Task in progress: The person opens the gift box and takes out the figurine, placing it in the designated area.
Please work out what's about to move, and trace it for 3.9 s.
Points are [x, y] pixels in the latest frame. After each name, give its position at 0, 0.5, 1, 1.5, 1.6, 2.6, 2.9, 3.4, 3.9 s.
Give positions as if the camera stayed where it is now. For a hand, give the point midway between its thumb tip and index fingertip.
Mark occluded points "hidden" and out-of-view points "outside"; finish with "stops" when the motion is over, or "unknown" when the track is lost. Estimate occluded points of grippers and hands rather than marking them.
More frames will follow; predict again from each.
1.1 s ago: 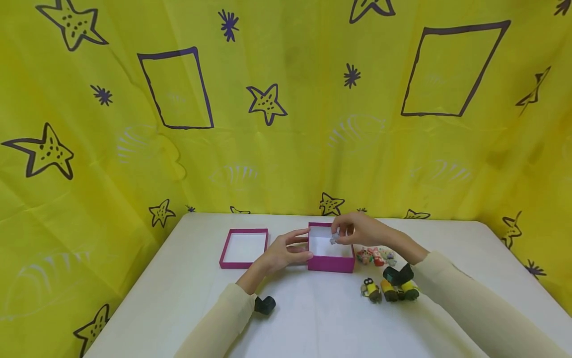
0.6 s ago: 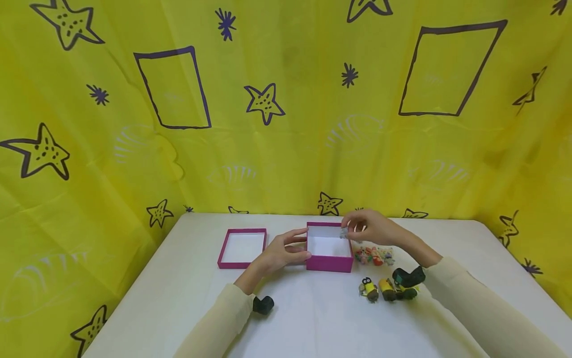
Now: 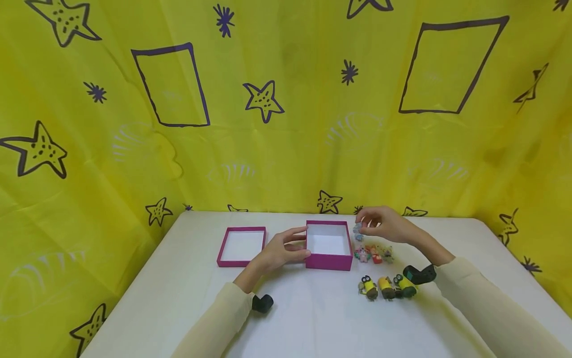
small pale gray-blue figurine: [357, 229] [368, 228] [371, 233] [369, 236] stops
left hand: [313, 240] [313, 240] [312, 240] [312, 239] [312, 240] [313, 240] [313, 240] [312, 240] [304, 228]
right hand: [363, 230] [372, 231] [375, 233] [373, 235] [373, 235] [372, 235] [374, 235] [373, 235] [372, 224]

